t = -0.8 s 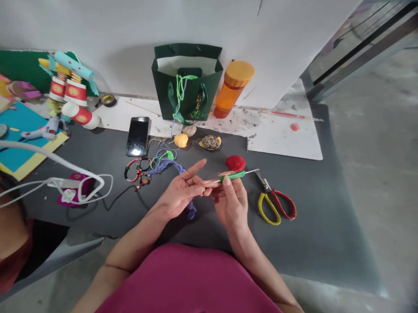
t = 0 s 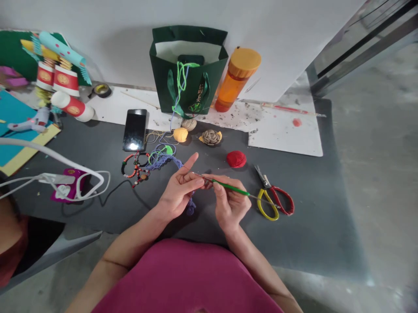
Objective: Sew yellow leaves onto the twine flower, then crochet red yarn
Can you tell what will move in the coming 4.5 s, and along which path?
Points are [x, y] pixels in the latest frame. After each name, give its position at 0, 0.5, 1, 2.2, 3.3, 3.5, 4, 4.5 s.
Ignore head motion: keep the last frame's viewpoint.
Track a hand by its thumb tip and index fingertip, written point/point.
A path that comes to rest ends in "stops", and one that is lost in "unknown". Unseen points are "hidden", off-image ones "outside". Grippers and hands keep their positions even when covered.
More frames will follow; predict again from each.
green-handled crochet hook: [233, 189] [233, 175] [223, 201] [223, 200] [227, 193] [228, 190] [236, 173] [226, 195]
left hand: [204, 180]/[199, 154] [207, 184]/[205, 159] [204, 180]/[198, 155] [205, 180]/[200, 156] [205, 180]/[200, 157] [206, 181]/[203, 159] [208, 183]/[208, 163] [205, 179]/[200, 159]
right hand: [215, 182]/[211, 180] [222, 175]/[216, 175] [205, 186]/[202, 185] [206, 186]/[203, 184] [209, 185]/[206, 181] [212, 183]/[208, 180] [225, 174]/[218, 175] [207, 185]/[204, 181]

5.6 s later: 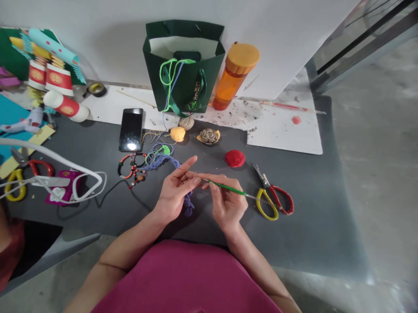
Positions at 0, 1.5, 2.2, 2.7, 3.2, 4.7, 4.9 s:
green-handled crochet hook: [228, 188] [234, 185] [230, 180] [237, 183] [230, 178] [229, 185] [225, 194]
left hand: [202, 180]/[197, 159] [202, 180]/[199, 159] [203, 180]/[202, 163] [203, 180]/[198, 158] [207, 185]/[205, 163] [203, 181]/[199, 159] [203, 182]/[202, 161]
right hand: [209, 183]/[205, 179] [215, 182]/[211, 178] [212, 179]/[209, 177] [218, 180]/[214, 177] [216, 176]/[212, 176] [210, 182]/[207, 179] [206, 185]/[204, 183]

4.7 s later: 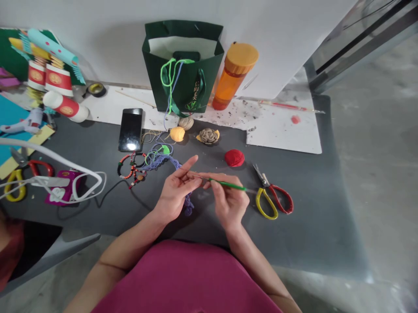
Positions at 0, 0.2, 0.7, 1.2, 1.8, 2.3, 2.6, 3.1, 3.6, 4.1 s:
green-handled crochet hook: [228, 184] [224, 193] [239, 174] [231, 179] [239, 184] [229, 180] [226, 181] [222, 202] [240, 175] [228, 180]
left hand: [202, 181]/[198, 159] [203, 182]/[201, 160] [203, 182]/[205, 165] [202, 179]/[202, 163] [202, 182]/[201, 159] [207, 186]/[206, 164] [207, 186]/[177, 145] [203, 182]/[184, 147] [202, 182]/[196, 154] [202, 182]/[194, 152]
right hand: [210, 182]/[207, 178] [206, 185]/[203, 182] [229, 173]/[223, 175] [215, 178]/[211, 177] [221, 181]/[217, 179] [211, 179]/[206, 178] [211, 180]/[206, 179] [203, 187]/[199, 185] [230, 175]/[223, 177] [213, 179]/[210, 177]

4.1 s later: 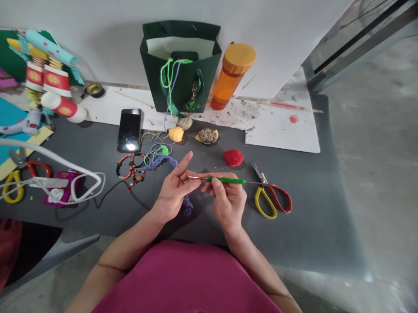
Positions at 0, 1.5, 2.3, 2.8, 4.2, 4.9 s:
green-handled crochet hook: [227, 180] [227, 189] [227, 185] [240, 182] [233, 172] [226, 189]
left hand: [201, 182]/[193, 152] [202, 181]/[198, 157] stops
right hand: [212, 179]/[209, 176] [209, 184]/[205, 180] [210, 182]/[205, 178] [224, 180]/[220, 179] [223, 172]/[216, 176] [208, 183]/[206, 181]

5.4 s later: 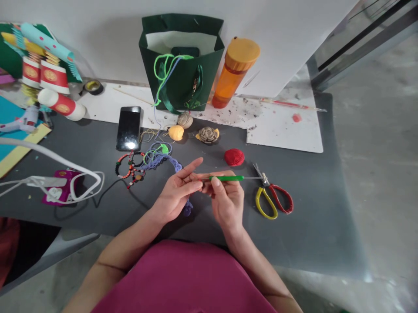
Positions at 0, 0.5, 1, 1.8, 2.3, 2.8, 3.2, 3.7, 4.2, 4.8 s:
green-handled crochet hook: [227, 178] [223, 202] [234, 171] [236, 184] [231, 180] [227, 190] [241, 176] [230, 181] [237, 185] [229, 181]
left hand: [203, 184]/[202, 161] [203, 182]/[199, 159] [202, 183]/[204, 164] [202, 181]/[198, 157] [203, 182]/[203, 162] [203, 182]/[198, 156] [202, 182]/[200, 159] [201, 179]/[199, 160] [201, 180]/[198, 158] [204, 185]/[190, 151]
right hand: [214, 176]/[212, 177] [203, 188]/[200, 187] [223, 172]/[218, 176] [217, 180]/[215, 179] [213, 178]/[211, 177] [209, 184]/[207, 182] [229, 174]/[224, 178] [213, 179]/[210, 177] [218, 182]/[214, 179] [212, 181]/[206, 180]

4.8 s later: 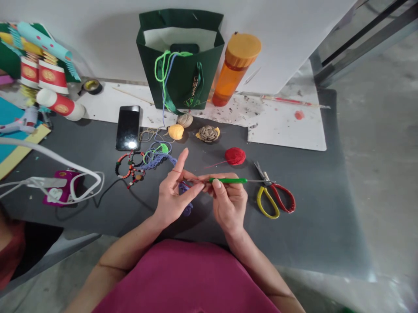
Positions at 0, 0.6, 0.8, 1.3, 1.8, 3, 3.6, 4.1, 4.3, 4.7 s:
green-handled crochet hook: [229, 181] [226, 191] [241, 183] [229, 178] [222, 202] [220, 202] [230, 176] [228, 190] [224, 196] [242, 178]
left hand: [203, 185]/[189, 150] [202, 184]/[192, 152] [202, 182]/[190, 152] [202, 184]/[199, 155] [202, 182]/[192, 151] [201, 181]/[196, 155] [204, 185]/[203, 163] [201, 181]/[196, 158] [202, 182]/[199, 160] [202, 181]/[201, 163]
right hand: [211, 181]/[206, 179] [209, 185]/[206, 183] [221, 181]/[218, 179] [219, 177]/[215, 178] [204, 189]/[200, 186] [202, 189]/[199, 187] [219, 175]/[214, 176] [210, 185]/[204, 181] [206, 187]/[202, 184] [230, 176]/[224, 179]

